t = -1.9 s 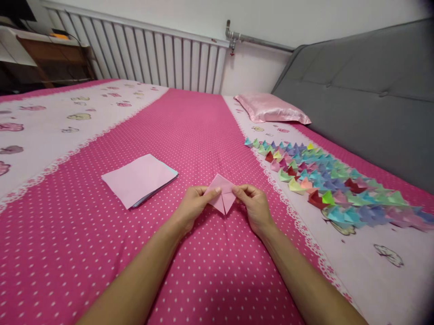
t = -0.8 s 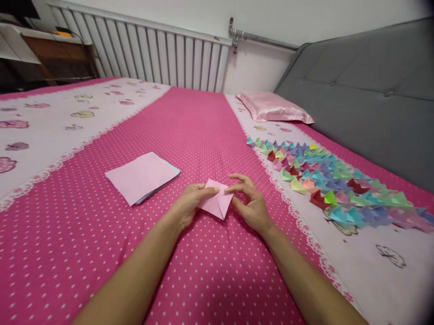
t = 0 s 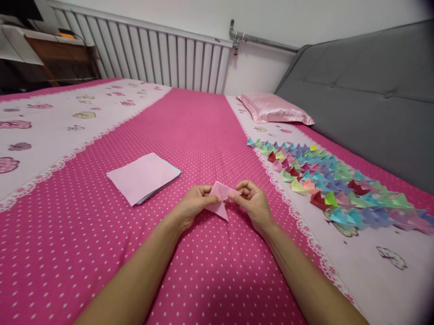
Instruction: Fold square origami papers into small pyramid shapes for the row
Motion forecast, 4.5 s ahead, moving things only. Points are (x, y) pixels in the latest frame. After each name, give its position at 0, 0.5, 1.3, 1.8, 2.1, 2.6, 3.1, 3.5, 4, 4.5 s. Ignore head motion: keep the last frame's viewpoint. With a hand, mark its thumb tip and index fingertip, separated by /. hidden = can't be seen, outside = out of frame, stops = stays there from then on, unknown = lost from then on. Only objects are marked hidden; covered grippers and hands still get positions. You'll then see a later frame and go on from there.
folded pink origami paper: (220, 198) (216, 199) (225, 182) (227, 185) (227, 186) (226, 190) (222, 188) (223, 185) (222, 180) (224, 191)
left hand: (224, 199)/(227, 197) (223, 190)/(223, 198) (224, 188)/(222, 184) (230, 195)/(231, 191) (229, 196)/(230, 193) (227, 195)/(229, 193) (227, 193)/(225, 186) (226, 191)/(228, 187) (223, 185)/(223, 184) (221, 187)/(226, 185)
right hand: (230, 195)/(236, 190) (231, 193)/(233, 188) (230, 192)/(233, 180) (233, 191)/(232, 188) (236, 191)/(245, 185) (230, 197)/(229, 187) (231, 194)/(227, 189) (234, 190)/(232, 187) (239, 188)/(234, 189) (235, 193)/(229, 188)

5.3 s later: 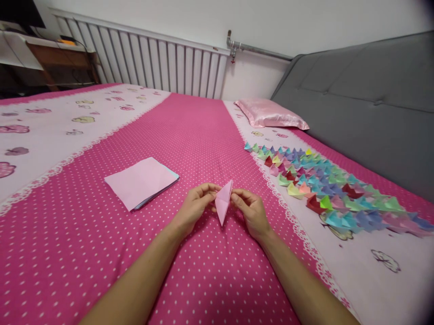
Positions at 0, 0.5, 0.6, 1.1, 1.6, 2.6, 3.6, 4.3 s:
folded pink origami paper: (224, 200) (224, 201) (224, 202) (229, 202) (229, 200) (225, 200) (223, 211) (225, 215)
left hand: (221, 195)/(223, 193) (220, 196)/(223, 193) (220, 196)/(223, 193) (223, 196)/(226, 192) (239, 210)/(236, 190) (221, 201)/(223, 182) (221, 218)/(220, 206) (223, 217)/(221, 217)
right hand: (232, 197)/(227, 193) (231, 198)/(227, 195) (231, 198)/(227, 194) (225, 203)/(225, 189) (232, 201)/(227, 194) (229, 207)/(220, 194) (222, 206)/(220, 195) (231, 215)/(225, 215)

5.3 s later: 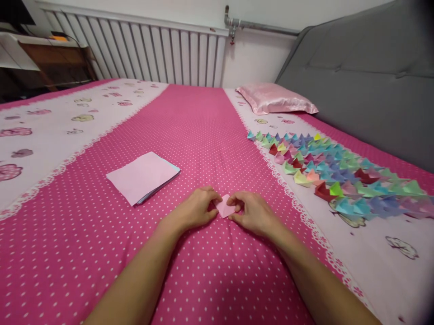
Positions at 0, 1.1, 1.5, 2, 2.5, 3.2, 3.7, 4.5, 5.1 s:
folded pink origami paper: (226, 207) (226, 205) (227, 205) (227, 206) (227, 204) (228, 203) (229, 202) (232, 187) (228, 189)
left hand: (216, 209)/(222, 207) (218, 197)/(221, 199) (220, 198)/(223, 198) (222, 203)/(223, 199) (215, 204)/(223, 199) (225, 202)/(216, 209) (227, 197)/(223, 199) (229, 191)/(230, 185) (218, 190)/(226, 189)
right hand: (234, 214)/(228, 207) (233, 202)/(228, 195) (233, 202)/(229, 199) (231, 204)/(228, 199) (242, 209)/(226, 199) (240, 210)/(229, 198) (229, 198)/(226, 186) (236, 187)/(238, 185) (237, 191)/(233, 189)

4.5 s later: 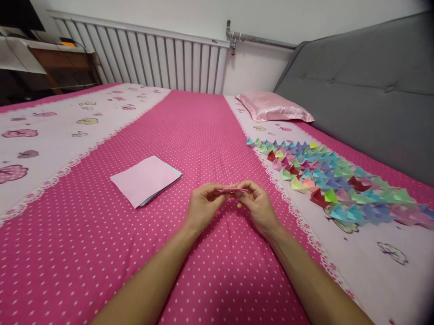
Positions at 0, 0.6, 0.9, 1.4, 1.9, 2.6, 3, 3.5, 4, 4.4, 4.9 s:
folded pink origami paper: (232, 191) (228, 194) (227, 198) (225, 202) (224, 202) (224, 202) (225, 202) (225, 201) (225, 202) stops
left hand: (229, 195)/(230, 190) (219, 195)/(226, 194) (218, 198)/(224, 200) (222, 207)/(221, 213) (222, 202)/(222, 206) (221, 200)/(224, 203) (221, 201)/(223, 206) (219, 202)/(223, 204) (219, 202)/(221, 208) (219, 202)/(222, 207) (222, 204)/(223, 206)
right hand: (236, 192)/(238, 190) (236, 196)/(233, 194) (237, 201)/(231, 201) (231, 206)/(228, 208) (230, 202)/(227, 198) (229, 202)/(227, 200) (228, 202)/(227, 198) (229, 203)/(227, 197) (227, 203)/(225, 196) (228, 202)/(224, 200) (226, 203)/(223, 200)

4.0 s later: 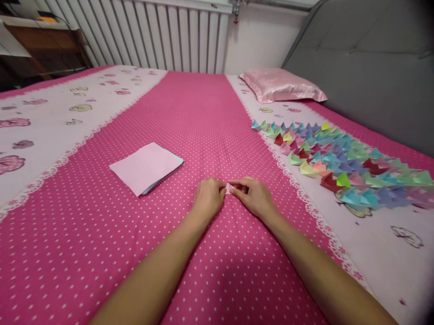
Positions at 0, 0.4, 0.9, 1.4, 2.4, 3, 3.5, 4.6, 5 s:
folded pink origami paper: (229, 189) (227, 190) (227, 191) (227, 190) (230, 191) (227, 189) (226, 186) (227, 179) (231, 177)
left hand: (223, 189)/(224, 194) (223, 189)/(225, 193) (226, 190)/(226, 193) (227, 191)/(225, 194) (216, 196)/(226, 196) (216, 195)/(227, 190) (229, 187)/(230, 186) (240, 185)/(232, 166) (236, 183)/(234, 188)
right hand: (231, 189)/(229, 182) (232, 189)/(228, 186) (229, 190)/(226, 186) (229, 190)/(227, 187) (243, 194)/(226, 186) (232, 191)/(227, 185) (234, 185)/(227, 181) (235, 181)/(232, 175) (236, 179)/(235, 172)

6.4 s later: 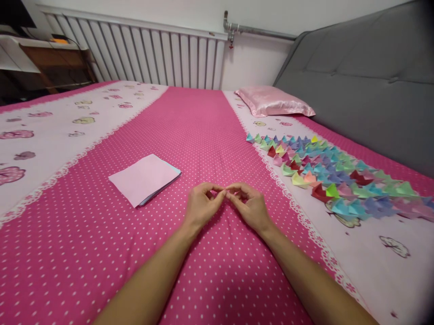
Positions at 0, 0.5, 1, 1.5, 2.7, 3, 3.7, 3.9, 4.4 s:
left hand: (225, 192)/(224, 193) (224, 197)/(226, 198) (225, 198)/(227, 193) (222, 200)/(225, 200) (211, 196)/(217, 197) (211, 199)/(217, 198) (220, 200)/(222, 202) (219, 200)/(222, 202) (221, 199)/(225, 200)
right hand: (228, 194)/(226, 191) (229, 197)/(227, 197) (231, 198)/(229, 198) (229, 199)/(228, 200) (237, 198)/(233, 197) (236, 199)/(230, 199) (232, 204)/(222, 203) (229, 200)/(226, 202) (230, 201)/(226, 201)

